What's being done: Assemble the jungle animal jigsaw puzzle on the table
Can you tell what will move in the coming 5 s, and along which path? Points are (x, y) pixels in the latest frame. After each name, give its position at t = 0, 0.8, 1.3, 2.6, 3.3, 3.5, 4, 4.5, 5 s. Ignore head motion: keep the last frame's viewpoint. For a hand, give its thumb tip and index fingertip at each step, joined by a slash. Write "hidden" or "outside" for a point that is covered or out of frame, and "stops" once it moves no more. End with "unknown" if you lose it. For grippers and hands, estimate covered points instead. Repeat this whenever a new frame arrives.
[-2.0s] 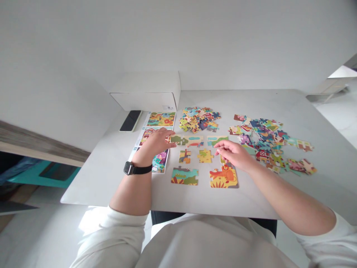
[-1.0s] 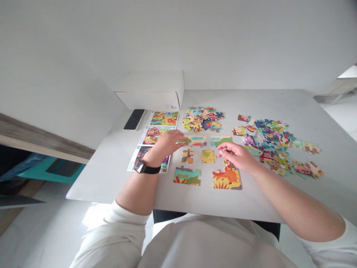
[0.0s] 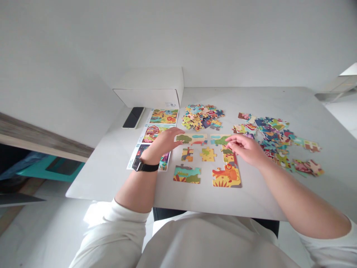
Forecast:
left hand: (182, 142)/(186, 134) (170, 134)/(176, 129) (188, 149)/(190, 139) (201, 164)/(206, 148) (199, 162)/(204, 151) (198, 163)/(203, 151) (198, 163)/(203, 151) (195, 157)/(197, 148) (193, 152)/(194, 144)
right hand: (228, 144)/(225, 143) (224, 161)/(219, 148) (225, 173)/(218, 150) (222, 178)/(213, 151) (224, 178)/(216, 151) stops

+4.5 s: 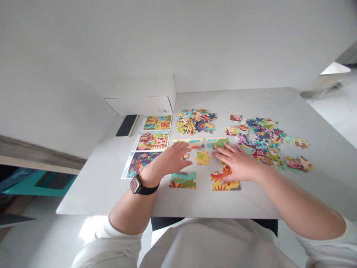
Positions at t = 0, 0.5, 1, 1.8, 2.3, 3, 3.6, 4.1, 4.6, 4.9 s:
left hand: (190, 162)/(192, 153) (188, 157)/(189, 148) (187, 156)/(188, 148) (191, 160)/(194, 149) (190, 159)/(194, 149) (183, 153)/(184, 143) (186, 153)/(187, 143) (194, 158)/(198, 146) (193, 156)/(196, 146) (193, 154)/(194, 145)
right hand: (221, 182)/(211, 154) (221, 180)/(211, 154) (219, 174)/(212, 153) (218, 171)/(213, 152) (219, 170)/(214, 153) (223, 177)/(214, 154) (225, 178)/(216, 154) (221, 174)/(214, 150) (249, 137)/(243, 127) (272, 128)/(272, 123)

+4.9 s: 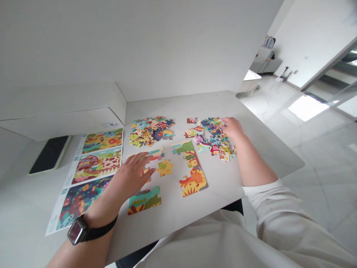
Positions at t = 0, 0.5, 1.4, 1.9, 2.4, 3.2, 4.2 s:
green and yellow edge puzzle piece: (220, 121) (218, 123) (186, 134) (164, 161) (163, 160) (163, 160) (160, 197)
left hand: (153, 168)/(154, 157) (152, 167)/(153, 155) (150, 162)/(151, 156) (158, 162)/(157, 168) (157, 161)/(154, 169) (156, 160)/(156, 170) (148, 198)/(147, 193)
right hand: (221, 125)/(220, 121) (215, 127)/(219, 122) (187, 140)/(192, 137) (166, 167)/(172, 161) (170, 165)/(170, 156) (171, 169)/(166, 152) (176, 198)/(168, 192)

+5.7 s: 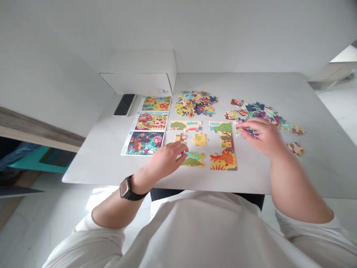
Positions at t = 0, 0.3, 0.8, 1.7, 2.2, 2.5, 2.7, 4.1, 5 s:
yellow puzzle piece: (200, 139) (200, 139) (200, 139) (200, 140) (203, 157) (203, 160) (203, 160) (204, 164) (204, 164)
left hand: (186, 156)/(187, 155) (192, 176)/(197, 167) (187, 174)/(193, 167) (185, 170)/(190, 167) (184, 169)/(189, 165) (184, 168)/(188, 165) (184, 168)/(188, 166) (198, 178)/(206, 167) (200, 178)/(206, 166)
right hand: (240, 130)/(235, 127) (248, 123)/(243, 122) (241, 124)/(237, 125) (204, 146)/(203, 141) (209, 161)/(202, 154) (207, 164)/(201, 157) (207, 164)/(201, 157) (227, 168)/(221, 158) (228, 167)/(220, 158)

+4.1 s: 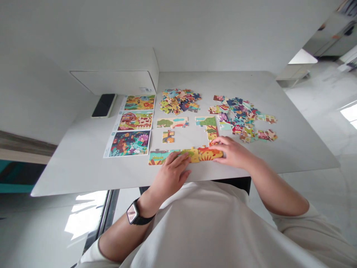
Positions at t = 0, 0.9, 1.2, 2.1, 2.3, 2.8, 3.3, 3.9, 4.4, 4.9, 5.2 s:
pale mint green puzzle piece: (225, 126) (225, 126) (225, 126) (225, 126) (225, 126) (225, 126) (225, 126) (232, 121) (234, 109) stops
left hand: (188, 171)/(194, 159) (190, 171)/(194, 158) (190, 171)/(195, 158) (175, 171)/(179, 161) (175, 169)/(179, 161) (164, 133)/(166, 127) (160, 117)/(162, 116) (152, 112)/(154, 107) (155, 113)/(156, 109) (154, 115)/(156, 113) (164, 124)/(167, 125)
right hand: (215, 158)/(208, 150) (215, 158)/(208, 150) (208, 161)/(201, 155) (206, 160)/(199, 154) (208, 159)/(200, 153) (227, 127)/(220, 124) (224, 129)/(221, 122) (232, 117)/(232, 113) (235, 113)/(240, 109) (233, 113)/(235, 111) (233, 113)/(236, 113)

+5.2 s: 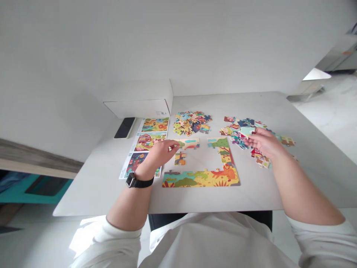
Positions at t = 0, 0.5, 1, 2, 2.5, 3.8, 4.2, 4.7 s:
pale mint green puzzle piece: (247, 132) (245, 131) (244, 132) (240, 137) (246, 152) (242, 154) stops
left hand: (178, 146)/(180, 147) (177, 147)/(180, 146) (173, 144)/(175, 142) (197, 170)/(206, 159) (194, 163)/(201, 157) (195, 161)/(198, 155) stops
right hand: (246, 135)/(250, 135) (244, 136)/(248, 135) (244, 136)/(248, 136) (243, 139)/(244, 137) (246, 150)/(246, 147) (259, 153)/(262, 149) (266, 143)/(266, 144) (273, 154)/(272, 150)

